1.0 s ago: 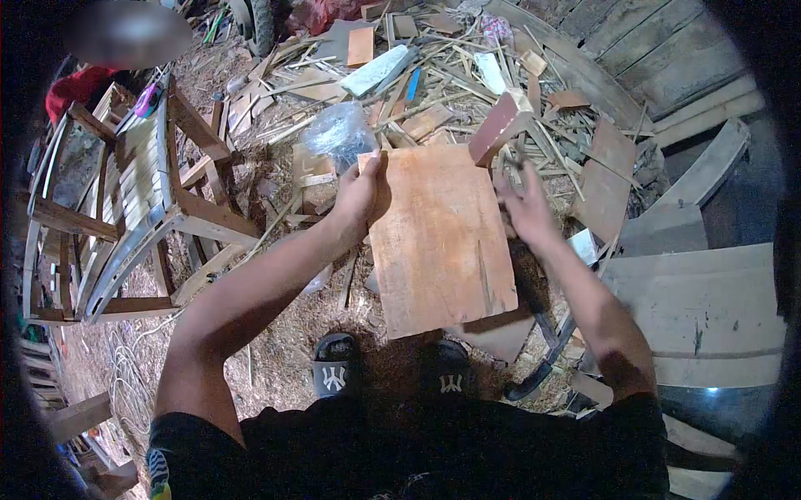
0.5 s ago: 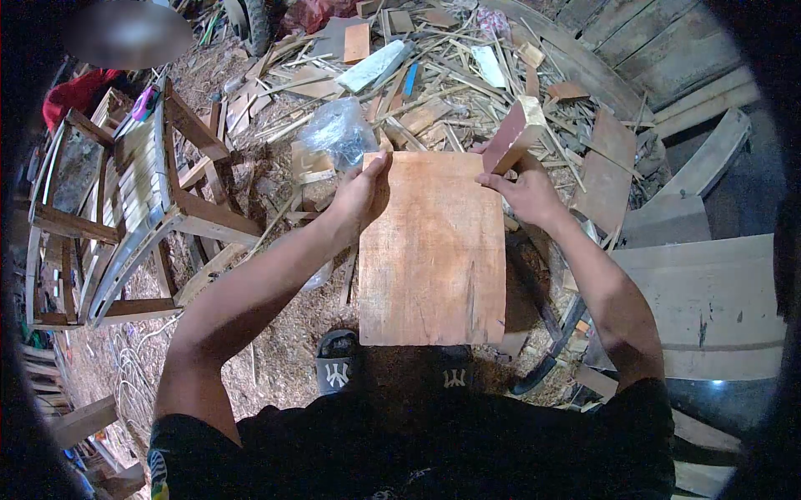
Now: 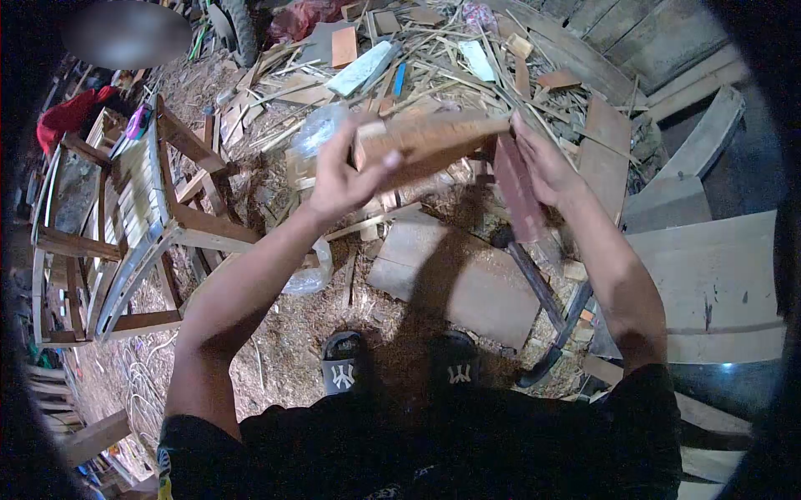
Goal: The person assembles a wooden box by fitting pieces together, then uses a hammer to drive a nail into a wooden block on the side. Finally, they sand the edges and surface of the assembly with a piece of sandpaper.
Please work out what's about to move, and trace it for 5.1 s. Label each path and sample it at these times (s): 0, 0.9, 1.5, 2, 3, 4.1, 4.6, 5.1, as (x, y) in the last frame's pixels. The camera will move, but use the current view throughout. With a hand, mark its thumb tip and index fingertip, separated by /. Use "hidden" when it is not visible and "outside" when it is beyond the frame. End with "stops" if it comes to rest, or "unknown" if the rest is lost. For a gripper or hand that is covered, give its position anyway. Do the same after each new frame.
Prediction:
wooden board assembly with attached corner block: (436, 145) (430, 206) (445, 261) (441, 258) (452, 265) (452, 258) (453, 247) (451, 255)
left hand: (396, 146)/(379, 118) (370, 138)/(373, 140) (387, 260)/(372, 246) (419, 198)/(424, 180) (404, 214)/(416, 208) (411, 172)/(424, 195) (418, 171)/(433, 200) (437, 218)/(430, 201)
right hand: (515, 111)/(487, 116) (477, 185)/(462, 180) (461, 227)/(457, 210) (445, 286)/(428, 266) (460, 294)/(437, 282) (460, 301)/(439, 281) stops

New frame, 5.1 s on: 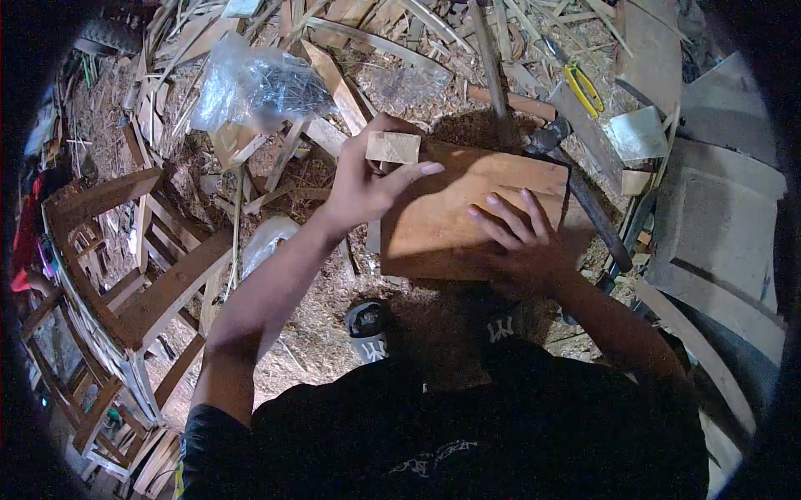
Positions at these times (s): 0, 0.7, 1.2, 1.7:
left hand: (437, 171)/(418, 143) (433, 161)/(413, 139) (436, 162)/(414, 147) (402, 176)/(386, 141)
right hand: (486, 260)/(466, 239) (486, 262)/(458, 243) (493, 258)/(461, 247) (496, 277)/(490, 240)

